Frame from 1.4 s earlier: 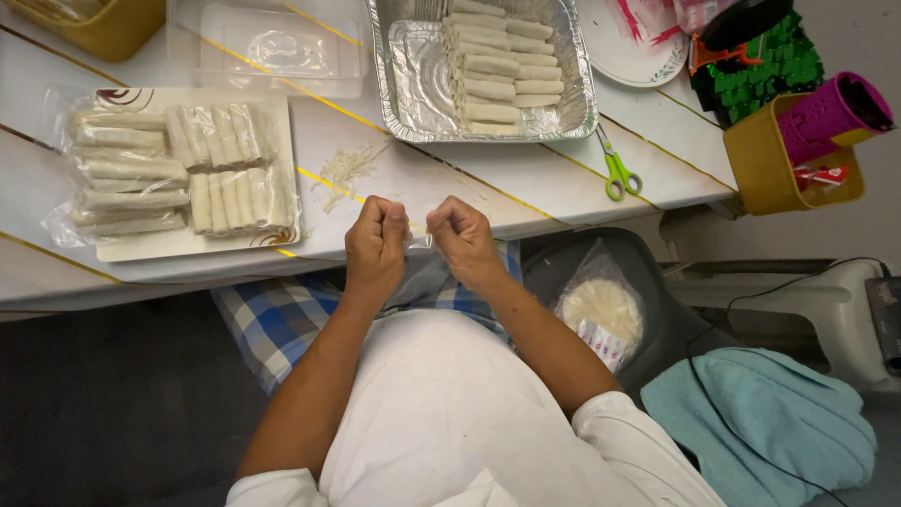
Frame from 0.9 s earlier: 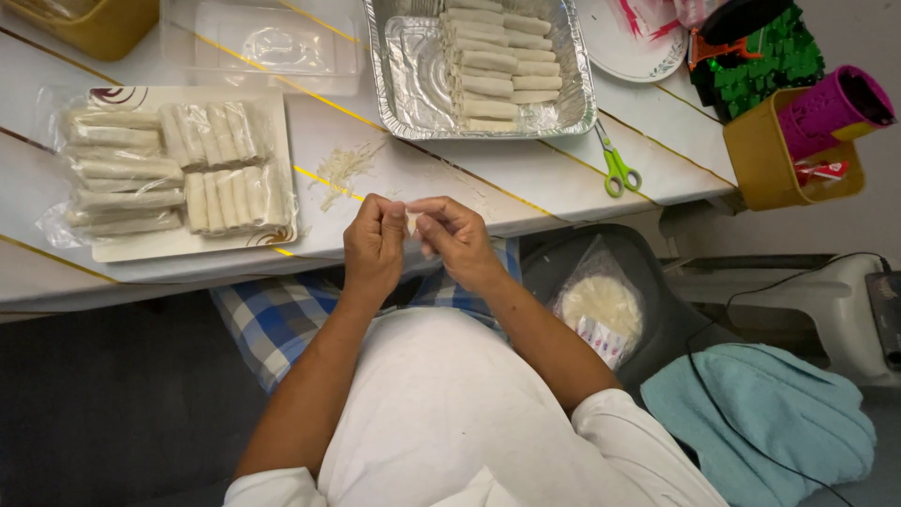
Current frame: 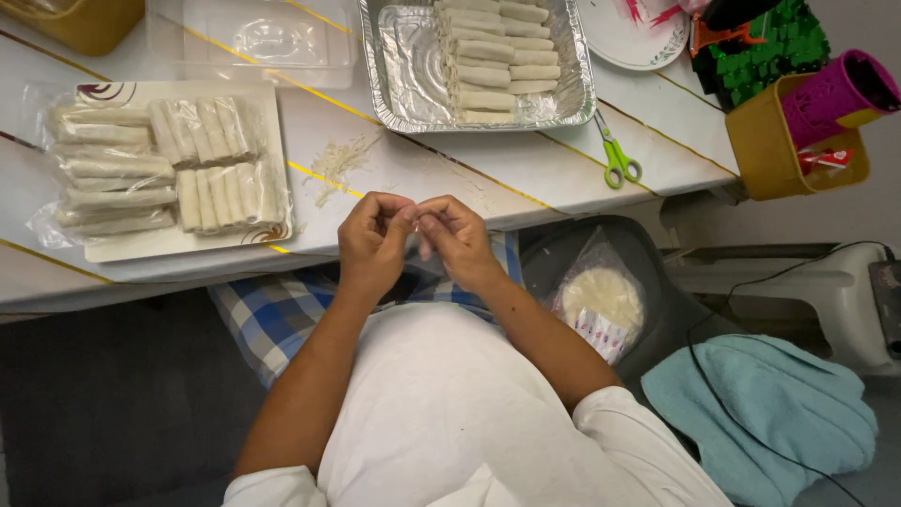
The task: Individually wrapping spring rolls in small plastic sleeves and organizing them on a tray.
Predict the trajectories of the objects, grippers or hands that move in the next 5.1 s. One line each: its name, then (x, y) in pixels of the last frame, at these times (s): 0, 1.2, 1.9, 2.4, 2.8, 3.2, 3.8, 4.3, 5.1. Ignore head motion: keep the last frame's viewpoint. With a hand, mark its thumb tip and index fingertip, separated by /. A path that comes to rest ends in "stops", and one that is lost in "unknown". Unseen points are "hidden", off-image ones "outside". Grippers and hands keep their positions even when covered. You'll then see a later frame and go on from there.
small clear plastic sleeve: (417, 242) (422, 242) (419, 245) (418, 247) (427, 256) (426, 256) (412, 237) (417, 172) (377, 190)
left hand: (411, 206)/(410, 211) (386, 196)/(408, 209) (409, 201)/(409, 215) (404, 202)/(400, 218) (414, 207)/(412, 229) (420, 215)/(413, 236) (443, 183)/(421, 187) (449, 182)/(423, 162) (433, 200)/(430, 179)
right hand: (423, 216)/(415, 214) (453, 197)/(433, 213) (422, 220)/(433, 223) (433, 225)/(428, 209) (439, 216)/(433, 199) (431, 236)/(427, 215) (424, 217)/(438, 223) (435, 176)/(456, 172) (433, 188)/(439, 190)

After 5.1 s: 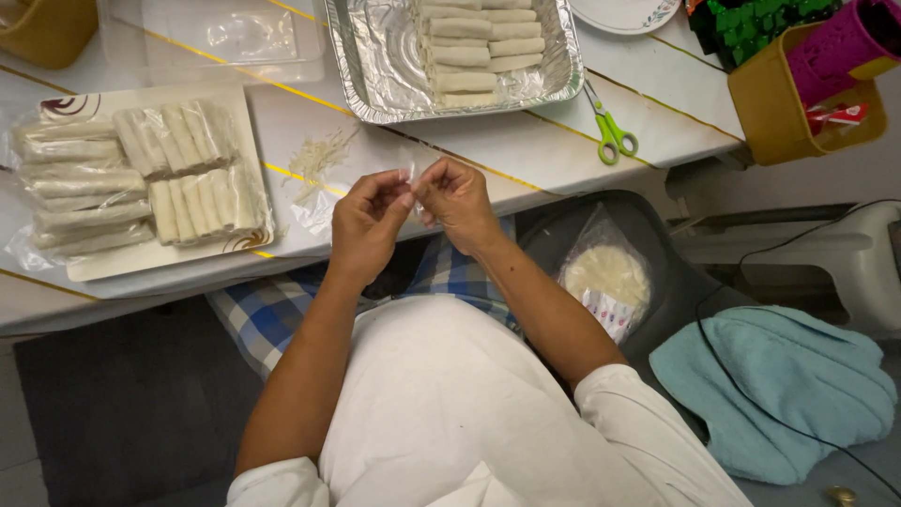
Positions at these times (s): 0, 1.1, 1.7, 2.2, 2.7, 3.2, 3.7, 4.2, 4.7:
left hand: (411, 196)/(406, 174) (411, 190)/(401, 173) (423, 205)/(419, 200) (409, 196)/(408, 192) stops
right hand: (411, 183)/(418, 185) (426, 184)/(431, 181) (418, 190)/(434, 196) (419, 203)/(416, 196) (422, 195)/(428, 202) (427, 188)/(429, 201) (424, 196)/(427, 202) (419, 200)/(421, 190) (421, 199)/(416, 193)

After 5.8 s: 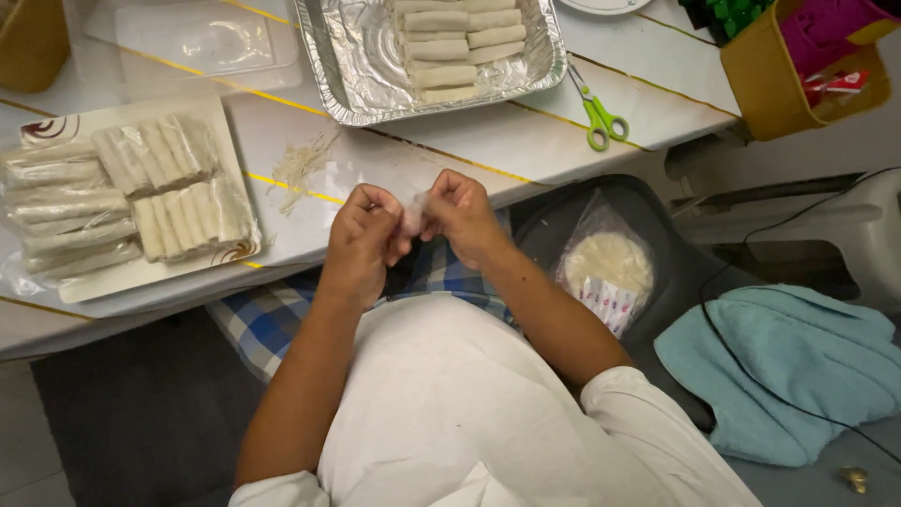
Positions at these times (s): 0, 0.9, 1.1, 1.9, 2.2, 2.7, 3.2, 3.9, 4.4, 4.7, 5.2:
small clear plastic sleeve: (403, 206) (402, 204) (403, 200) (434, 202) (414, 205) (399, 192) (406, 152) (366, 153) (404, 134) (411, 118) (405, 114)
left hand: (397, 209)/(392, 207) (387, 201)/(379, 201) (387, 202)/(380, 198) (431, 225)/(419, 226) (403, 213)/(392, 207) (383, 175)/(369, 173) (423, 206)/(417, 201) (332, 146)/(334, 145) (405, 166)/(393, 154) (399, 134)/(416, 138) (378, 110)/(395, 131)
right hand: (419, 202)/(432, 202) (402, 222)/(408, 209) (403, 222)/(404, 199) (433, 180)/(428, 171) (416, 196)/(415, 179) (407, 205)/(417, 186) (408, 156)/(413, 139) (375, 161)/(395, 172) (404, 121)/(424, 127) (408, 119)/(415, 117) (406, 125)/(424, 133)

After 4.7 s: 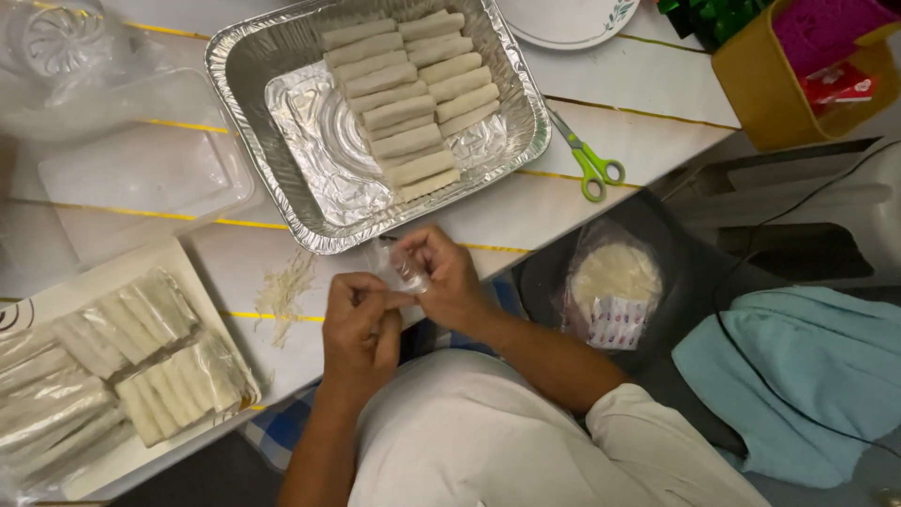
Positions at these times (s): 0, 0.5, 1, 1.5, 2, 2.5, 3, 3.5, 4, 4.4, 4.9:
small clear plastic sleeve: (398, 266) (391, 269) (395, 275) (378, 281) (384, 280) (349, 277) (371, 191) (375, 180) (387, 190) (387, 218) (384, 261)
white spring roll: (405, 141) (405, 141) (405, 141) (405, 141) (405, 141) (405, 141) (405, 141) (403, 146) (409, 157) (407, 187) (402, 224)
left hand: (389, 296)/(409, 303) (361, 280)/(384, 293) (403, 285)/(388, 278) (387, 283)/(383, 300) (370, 297)/(385, 301) (332, 252)/(345, 244) (375, 175)/(354, 135) (378, 159)/(365, 125) (393, 174)/(394, 141) (385, 198)/(390, 163) (390, 242)/(389, 210)
right hand: (394, 260)/(401, 252) (394, 275)/(416, 282) (400, 295)/(422, 305) (396, 287)/(406, 293) (392, 279)/(395, 272) (444, 193)/(454, 168) (426, 148)/(434, 111) (425, 148)/(426, 125) (429, 153)/(427, 143) (419, 199)/(412, 167) (414, 233)/(407, 211)

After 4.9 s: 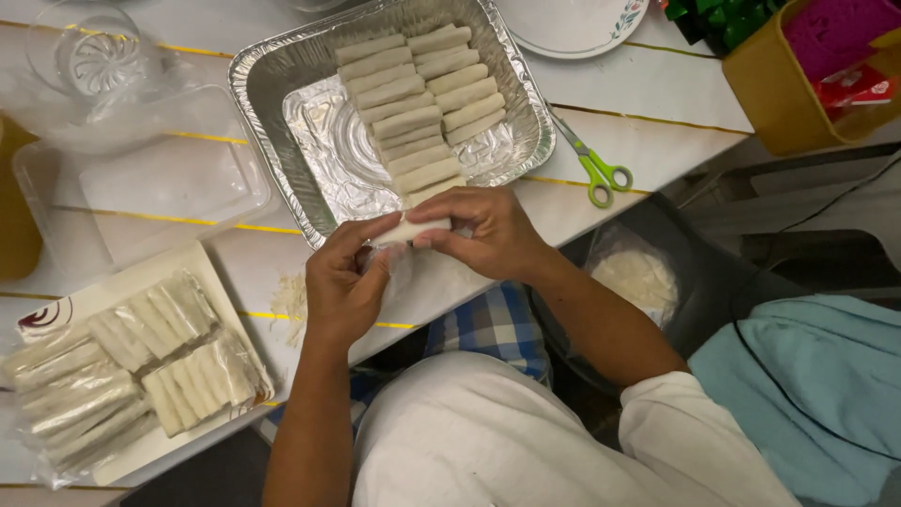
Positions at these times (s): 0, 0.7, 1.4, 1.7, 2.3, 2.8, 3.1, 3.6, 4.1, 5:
small clear plastic sleeve: (390, 265) (403, 285) (400, 297) (373, 287) (392, 299) (408, 288) (392, 287) (400, 275) (408, 282) (410, 302)
white spring roll: (410, 230) (420, 254) (419, 261) (437, 250) (429, 304) (435, 301) (419, 296) (414, 285) (419, 272) (408, 297)
left hand: (395, 246)/(394, 217) (406, 268)/(404, 247) (389, 280)/(390, 253) (368, 279)/(357, 262) (378, 287)/(368, 280) (399, 292)/(396, 291) (428, 310)/(430, 308) (419, 315)/(410, 313) (417, 318)/(419, 320) (441, 331)/(445, 332)
right hand: (417, 238)/(411, 217) (422, 263)/(412, 242) (422, 272)/(417, 247) (449, 260)/(441, 239) (432, 316)/(434, 291) (437, 309)/(445, 287) (429, 303)/(432, 246) (435, 291)/(433, 272) (440, 284)/(435, 258) (437, 315)/(431, 274)

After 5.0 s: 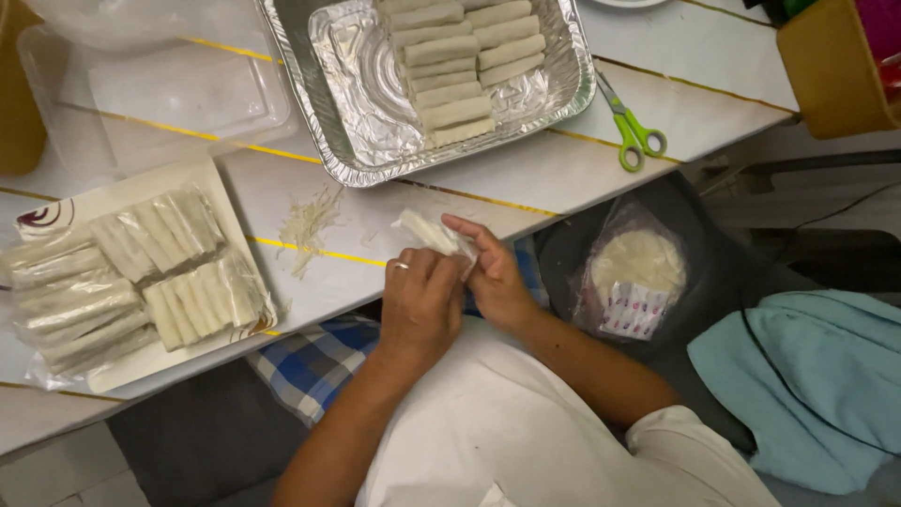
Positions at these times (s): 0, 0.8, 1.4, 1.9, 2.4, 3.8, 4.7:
left hand: (461, 267)/(465, 267) (438, 265)/(435, 268) (420, 272)/(420, 269) (433, 272)/(435, 271) (450, 267)/(451, 270) (437, 263)/(434, 267) (452, 254)/(423, 245)
right hand: (455, 256)/(451, 215) (468, 245)/(472, 226) (465, 249)/(463, 245) (478, 242)/(472, 235) (464, 254)/(467, 240) (456, 242)/(465, 250) (472, 116)/(483, 80)

